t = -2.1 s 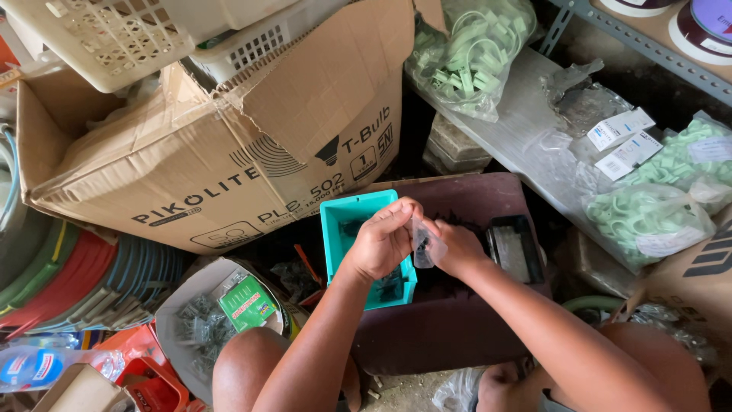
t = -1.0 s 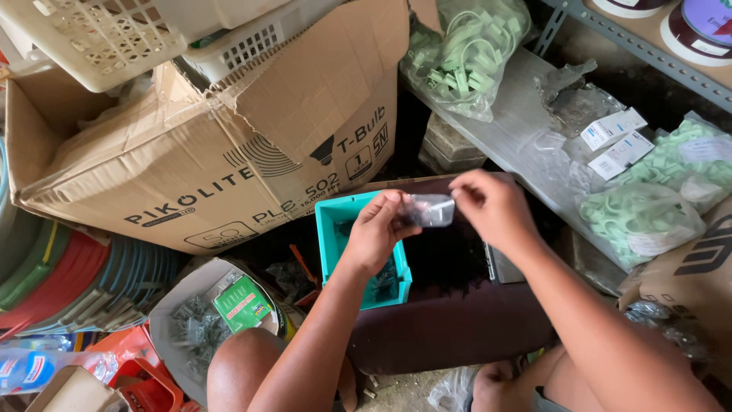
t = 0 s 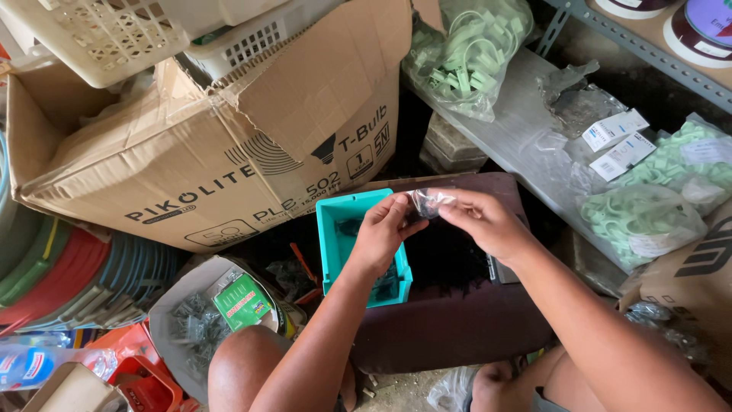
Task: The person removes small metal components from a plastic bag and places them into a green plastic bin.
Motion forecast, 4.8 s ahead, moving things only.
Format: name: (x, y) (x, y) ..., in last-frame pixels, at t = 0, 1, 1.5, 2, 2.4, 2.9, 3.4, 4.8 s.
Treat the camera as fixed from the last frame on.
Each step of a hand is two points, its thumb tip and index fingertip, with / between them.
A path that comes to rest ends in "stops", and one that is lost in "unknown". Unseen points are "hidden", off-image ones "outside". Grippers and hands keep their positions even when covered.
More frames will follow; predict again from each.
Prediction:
small clear plastic bag of black screws: (429, 203) (416, 190) (415, 191) (415, 192) (419, 192) (425, 196) (428, 200) (429, 206)
left hand: (402, 196)/(417, 193) (382, 194)/(397, 188) (381, 189)/(396, 185) (381, 189)/(397, 185) (384, 191)/(399, 185) (392, 193)/(406, 186) (399, 196)/(416, 188) (422, 219)/(426, 194)
right hand: (430, 209)/(425, 189) (458, 190)/(457, 189) (436, 251)/(429, 248) (447, 235)/(434, 228) (464, 177)/(465, 171) (458, 185)/(455, 180) (434, 206)/(428, 186) (435, 211)/(431, 195)

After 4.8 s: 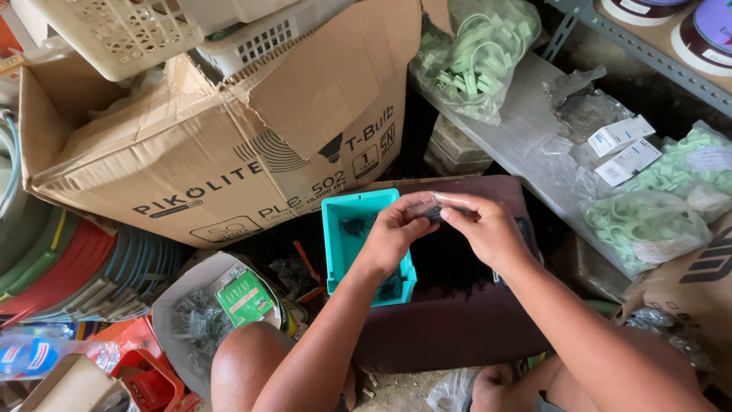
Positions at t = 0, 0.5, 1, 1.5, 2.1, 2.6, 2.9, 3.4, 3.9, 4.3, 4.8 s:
small clear plastic bag of black screws: (436, 206) (442, 200) (434, 205) (428, 198) (425, 198) (424, 197) (426, 197) (430, 196) (430, 200) (429, 204) (434, 198)
left hand: (429, 219)/(433, 194) (420, 212)/(424, 187) (408, 201)/(421, 190) (394, 194)/(412, 186) (391, 193)/(409, 185) (392, 194)/(407, 185) (394, 196)/(408, 187) (397, 197)/(412, 187) stops
right hand: (442, 211)/(438, 195) (451, 210)/(451, 194) (444, 213)/(445, 211) (471, 182)/(466, 184) (429, 256)/(425, 256) (435, 221)/(433, 214) (466, 184)/(467, 176) (459, 185)/(458, 177) (438, 200)/(435, 185) (431, 215)/(424, 192) (442, 218)/(444, 195)

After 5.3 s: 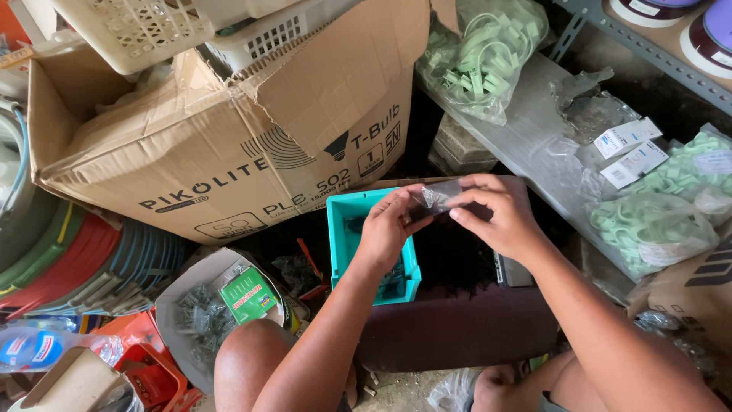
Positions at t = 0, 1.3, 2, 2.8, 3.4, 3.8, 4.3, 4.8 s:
right hand: (450, 213)/(450, 202) (441, 254)/(433, 248) (461, 193)/(461, 180) (454, 197)/(443, 185) (455, 207)/(453, 190) (449, 210)/(445, 198) (453, 212)/(452, 209) (436, 257)/(428, 251)

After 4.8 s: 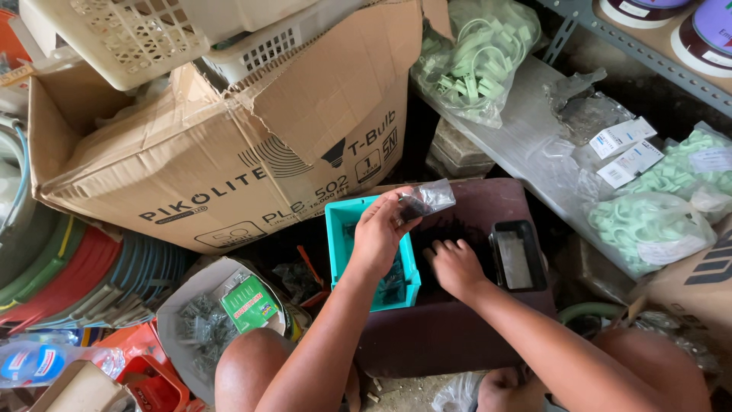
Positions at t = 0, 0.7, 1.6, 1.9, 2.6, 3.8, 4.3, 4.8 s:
left hand: (394, 197)/(408, 188) (392, 197)/(406, 188) (402, 200)/(416, 191) (405, 201)/(419, 192) (411, 203)/(427, 194) (394, 201)/(408, 192) stops
right hand: (437, 261)/(428, 255) (438, 231)/(442, 235) (466, 189)/(460, 186) (460, 196)/(450, 187) (440, 214)/(431, 196) (442, 240)/(441, 237) (437, 262)/(429, 255) (448, 243)/(441, 248)

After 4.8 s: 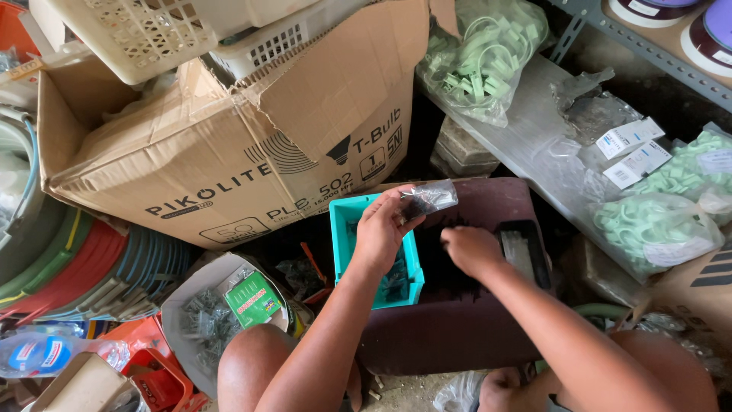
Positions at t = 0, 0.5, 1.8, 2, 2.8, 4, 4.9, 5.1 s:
left hand: (396, 197)/(410, 188) (398, 198)/(412, 189) (407, 199)/(421, 189) (411, 200)/(427, 191) (400, 197)/(414, 187) (400, 197)/(414, 187) (406, 199)/(421, 189) (411, 199)/(425, 190)
right hand: (452, 241)/(445, 246) (479, 184)/(481, 176) (442, 209)/(437, 194) (433, 217)/(429, 200) (442, 238)/(442, 238) (474, 193)/(475, 175) (448, 195)/(447, 182) (443, 200)/(437, 190)

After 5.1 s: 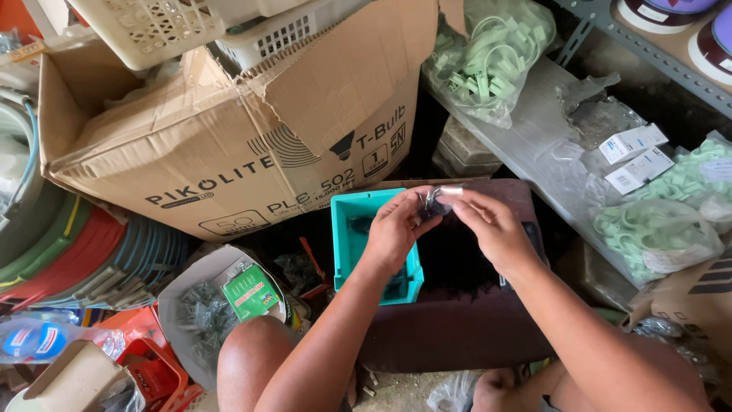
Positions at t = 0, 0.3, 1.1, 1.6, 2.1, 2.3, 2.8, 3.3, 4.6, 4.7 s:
right hand: (448, 199)/(442, 188) (441, 213)/(434, 197) (446, 215)/(446, 205) (469, 200)/(467, 200) (433, 262)/(423, 254) (437, 253)/(433, 249) (459, 249)/(455, 253) (444, 257)/(442, 257) (460, 194)/(454, 183) (458, 197)/(452, 184)

